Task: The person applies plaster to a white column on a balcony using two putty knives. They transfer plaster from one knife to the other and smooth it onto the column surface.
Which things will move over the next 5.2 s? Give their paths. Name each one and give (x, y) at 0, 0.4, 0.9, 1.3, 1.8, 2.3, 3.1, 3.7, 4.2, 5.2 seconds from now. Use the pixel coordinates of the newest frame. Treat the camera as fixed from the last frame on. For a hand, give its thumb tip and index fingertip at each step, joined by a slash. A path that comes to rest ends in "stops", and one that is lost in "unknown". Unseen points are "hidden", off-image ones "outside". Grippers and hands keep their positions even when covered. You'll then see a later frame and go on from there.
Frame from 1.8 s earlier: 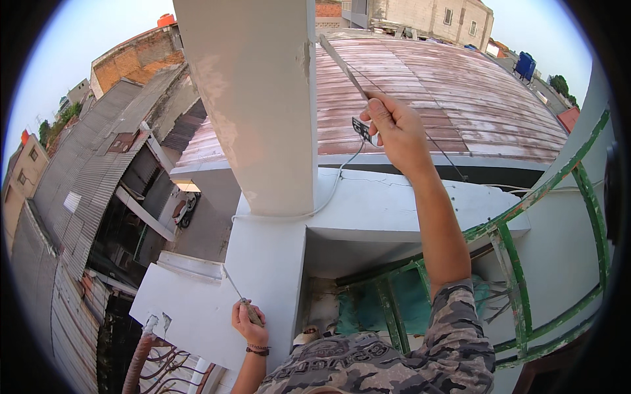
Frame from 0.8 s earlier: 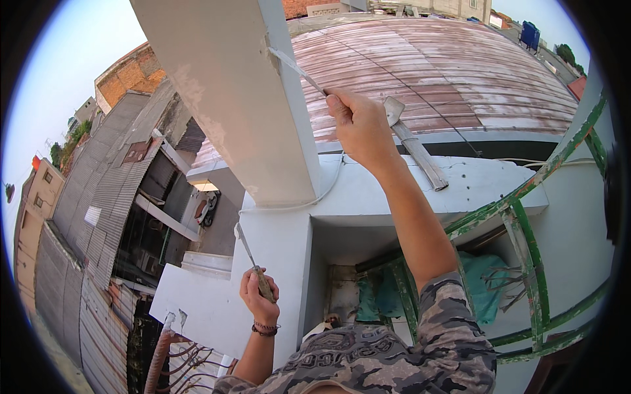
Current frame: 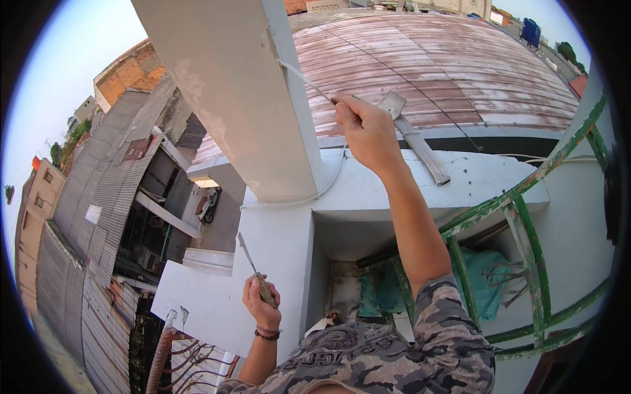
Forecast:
wide putty knife with wooden handle: (323, 95) (328, 62) (333, 95) (351, 95) (279, 82) (281, 90) (306, 122) (318, 108) (340, 220) (369, 274)
narrower putty knife with wooden handle: (255, 271) (254, 275) (255, 276) (257, 276) (265, 279) (261, 280) (262, 281) (269, 280) (269, 270) (280, 279)
right hand: (339, 104)/(337, 102) (340, 68)/(341, 75) (347, 101)/(346, 110) (357, 109)/(352, 112) (269, 93)/(286, 96) (270, 102)/(287, 105) (295, 134)/(311, 138) (311, 122)/(325, 119) (349, 234)/(356, 217) (376, 276)/(364, 293)

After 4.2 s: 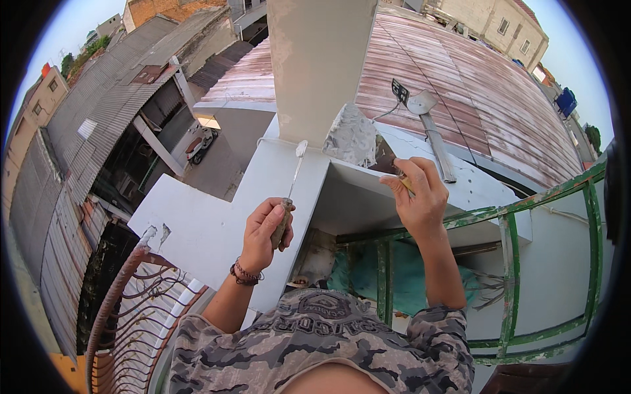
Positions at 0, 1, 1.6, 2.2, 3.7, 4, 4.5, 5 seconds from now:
wide putty knife with wooden handle: (383, 160) (392, 219) (352, 216) (354, 195) (412, 217) (371, 229) (351, 232) (351, 223)
narrower putty knife with wooden handle: (290, 194) (302, 204) (266, 214) (269, 227) (290, 209) (283, 223) (269, 234) (322, 217)
left hand: (278, 205)/(291, 209) (293, 220)/(287, 215) (260, 232)/(250, 232) (263, 244)/(252, 244) (282, 226)/(273, 225) (275, 239)/(265, 238) (264, 250)/(254, 251) (311, 231)/(303, 230)
right hand: (385, 176)/(400, 160) (397, 223)/(382, 237) (354, 222)/(350, 236) (361, 196)/(366, 202) (414, 224)/(403, 225) (374, 229)/(365, 244) (352, 233)/(350, 247) (359, 220)/(354, 232)

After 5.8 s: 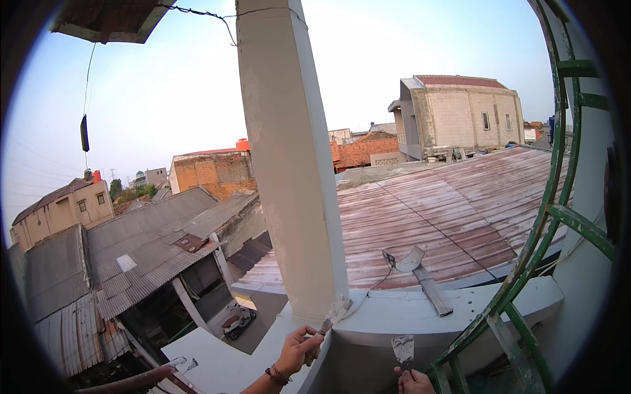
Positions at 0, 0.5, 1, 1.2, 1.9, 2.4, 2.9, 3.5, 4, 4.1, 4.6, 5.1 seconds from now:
wide putty knife with wooden handle: (406, 362) (377, 309) (352, 208) (349, 215) (351, 211) (352, 200) (355, 211) (349, 222) (352, 226) (349, 228) (346, 235) (348, 238)
narrower putty knife with wooden handle: (325, 327) (278, 341) (243, 349) (247, 352) (243, 353) (243, 353) (244, 351) (247, 351) (244, 353) (244, 354) (245, 354) (259, 363)
left hand: (321, 333)/(319, 336) (274, 351)/(273, 351) (243, 358)/(241, 359) (245, 360)/(244, 361) (241, 360)/(242, 363) (243, 361)/(242, 362) (244, 358)/(243, 360) (246, 359)/(245, 360) (243, 361)/(243, 361) (242, 361)/(242, 361) (243, 361)/(243, 361) (259, 369)/(257, 370)
right hand: (402, 371)/(396, 374) (376, 322)/(377, 310) (357, 217)/(355, 205) (360, 227)/(353, 216) (364, 226)/(356, 213) (360, 212)/(355, 205) (362, 219)/(359, 216) (360, 235)/(353, 225) (356, 239)/(355, 230) (354, 240)/(352, 229) (354, 248)/(349, 235) (345, 253)/(351, 239)

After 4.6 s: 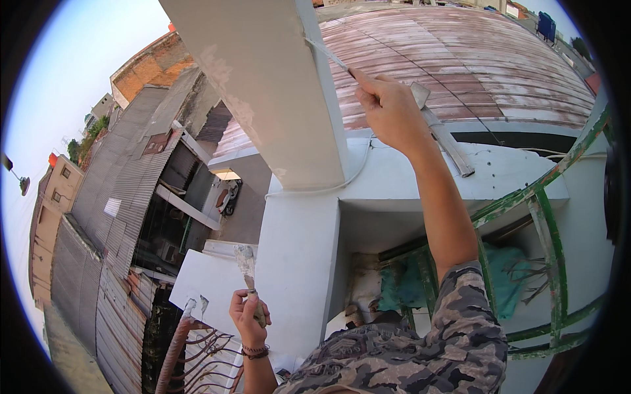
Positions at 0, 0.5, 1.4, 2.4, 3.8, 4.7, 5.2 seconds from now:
wide putty knife with wooden handle: (348, 70) (351, 75) (343, 65) (339, 62) (337, 64) (365, 22) (321, 10)
narrower putty knife with wooden handle: (250, 284) (270, 280) (277, 290) stops
left hand: (253, 295)/(253, 294) (273, 290)/(271, 290) (279, 294)/(280, 293) (279, 292)/(281, 292) (278, 293)/(280, 292) (277, 295)/(278, 293) (273, 296)/(273, 293)
right hand: (367, 91)/(352, 71) (351, 100)/(355, 76) (341, 86)/(348, 63) (332, 82)/(344, 58) (331, 85)/(341, 62) (390, 8)/(358, 3) outside

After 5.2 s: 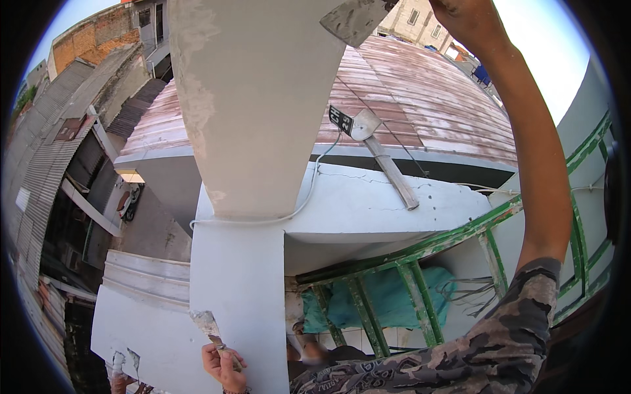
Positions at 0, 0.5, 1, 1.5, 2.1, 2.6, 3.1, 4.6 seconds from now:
wide putty knife with wooden handle: (373, 10) (420, 1) (392, 58) (397, 54) (400, 58) (401, 57) (408, 41) (437, 15)
right hand: outside (453, 13)/outside (401, 80)/(404, 55) (409, 75)/(409, 49) (420, 83)/(416, 53) (417, 83)/(413, 54) (430, 58)/(422, 32) (436, 43)/(445, 17)

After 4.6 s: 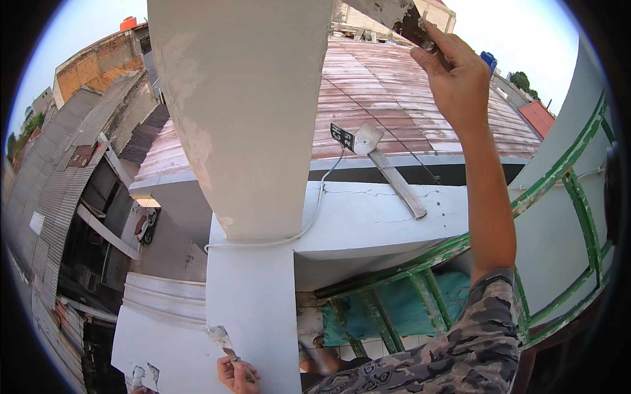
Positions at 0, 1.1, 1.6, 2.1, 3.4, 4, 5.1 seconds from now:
wide putty knife with wooden handle: (410, 24) (343, 136) (300, 128) (272, 104) (278, 45) (274, 34) (258, 49)
left hand: (235, 358)/(235, 354) (228, 365)/(229, 366) stops
right hand: (413, 53)/(418, 23) (347, 155)/(337, 119) (288, 163)/(305, 126) (226, 121)/(276, 103) (245, 40)/(282, 43) (243, 25)/(278, 32) (204, 52)/(274, 49)

